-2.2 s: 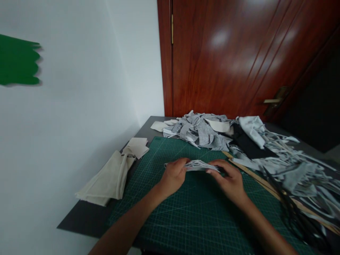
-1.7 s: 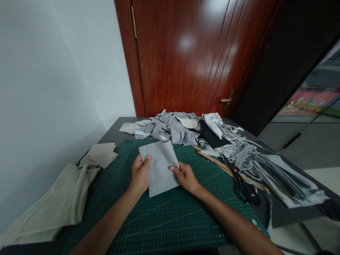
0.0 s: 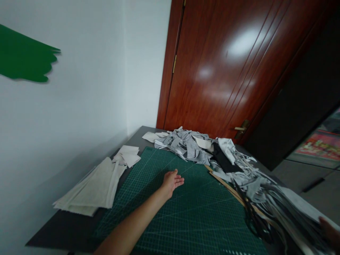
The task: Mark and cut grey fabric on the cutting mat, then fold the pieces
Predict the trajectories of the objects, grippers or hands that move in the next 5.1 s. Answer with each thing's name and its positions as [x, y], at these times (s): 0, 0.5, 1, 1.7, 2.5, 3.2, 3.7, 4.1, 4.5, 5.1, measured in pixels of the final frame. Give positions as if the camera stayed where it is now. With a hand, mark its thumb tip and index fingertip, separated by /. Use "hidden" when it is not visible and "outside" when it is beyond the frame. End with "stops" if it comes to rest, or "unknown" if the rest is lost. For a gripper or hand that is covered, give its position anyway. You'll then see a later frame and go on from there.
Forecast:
off-white fabric rectangle: [203, 143] [203, 143] [203, 143] [202, 143] [197, 139] [177, 181] [177, 187] [189, 187] stops
left hand: [177, 168]/[177, 172] [183, 170]/[180, 174] [183, 170]/[182, 175] [183, 170]/[182, 176] [182, 170]/[180, 173] [178, 174]/[176, 165] [174, 180]/[174, 175] [177, 186]/[182, 183] [176, 183]/[180, 181] [173, 183]/[176, 182]

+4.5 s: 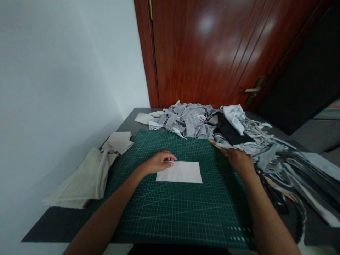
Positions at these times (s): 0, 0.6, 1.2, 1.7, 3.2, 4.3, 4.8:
short wooden ruler: [237, 161] [237, 160] [203, 157] [198, 158] [181, 178] [172, 177] [171, 178]
left hand: [172, 165]/[177, 162] [170, 165]/[172, 163] [178, 162]/[180, 148] [168, 153]/[171, 153] [175, 187]/[182, 173] [168, 178]/[173, 167] [168, 179]/[173, 172]
right hand: [227, 154]/[229, 155] [225, 151]/[225, 151] [192, 158]/[187, 152] [197, 161]/[198, 154] [196, 181]/[192, 171] [195, 179]/[192, 174] [194, 181]/[191, 175]

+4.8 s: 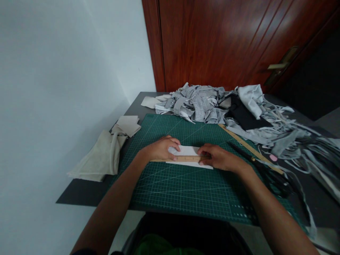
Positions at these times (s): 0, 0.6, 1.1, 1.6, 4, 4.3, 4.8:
pink tailor's chalk: [274, 157] [274, 157] [274, 157] [274, 157] hidden [259, 143] [210, 139]
left hand: [175, 160]/[180, 154] [176, 157]/[180, 154] [176, 160]/[180, 154] [176, 160]/[180, 154] [190, 161]/[198, 161] [194, 160]/[198, 160] [196, 161]/[197, 161]

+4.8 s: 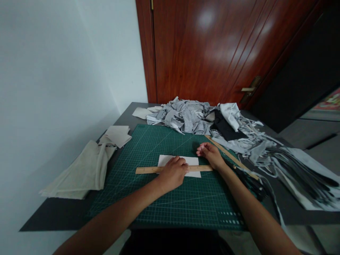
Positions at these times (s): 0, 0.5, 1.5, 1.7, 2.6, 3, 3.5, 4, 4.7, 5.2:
short wooden ruler: [175, 169] [176, 169] [179, 162] [184, 153] stops
left hand: [187, 171]/[188, 171] [187, 171]/[189, 171] [186, 171]/[190, 168] [186, 171]/[190, 172] [192, 182]/[190, 178] [192, 177]/[190, 179] [189, 158]/[191, 169] [194, 175]/[196, 174] [191, 172]/[193, 177] [190, 175]/[193, 175]
right hand: [198, 145]/[200, 147] [194, 152]/[195, 154] [199, 166]/[201, 163] [202, 160]/[202, 158] [202, 162]/[203, 160] [202, 162]/[203, 158] [202, 161]/[203, 159] [201, 161]/[203, 159] [197, 161]/[204, 161] [196, 160]/[201, 164]

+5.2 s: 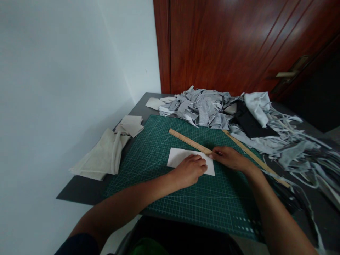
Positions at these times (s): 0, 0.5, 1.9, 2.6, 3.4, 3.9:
short wooden ruler: [198, 146] [187, 153] stops
left hand: [201, 171]/[205, 171] [202, 172]/[203, 169] [204, 174]/[203, 174] [204, 175]/[203, 175] [204, 174]/[202, 174] [197, 159]/[198, 159]
right hand: [209, 155]/[215, 160] [204, 158]/[204, 160] [207, 160]/[204, 159] [207, 160]/[205, 158] [207, 160]/[204, 159] [206, 161]/[203, 156]

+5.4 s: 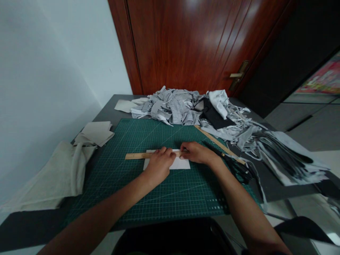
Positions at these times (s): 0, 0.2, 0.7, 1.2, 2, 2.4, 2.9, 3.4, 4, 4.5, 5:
short wooden ruler: [161, 155] [161, 154] [164, 155] [166, 154] stops
left hand: [166, 161]/[174, 159] [168, 163]/[176, 159] [175, 163]/[176, 161] stops
right hand: [182, 157]/[181, 154] [183, 157]/[181, 153] [183, 157]/[183, 154] [191, 157]/[190, 154] [195, 158]/[196, 154] [196, 158]/[197, 155] [199, 159]/[199, 154] stops

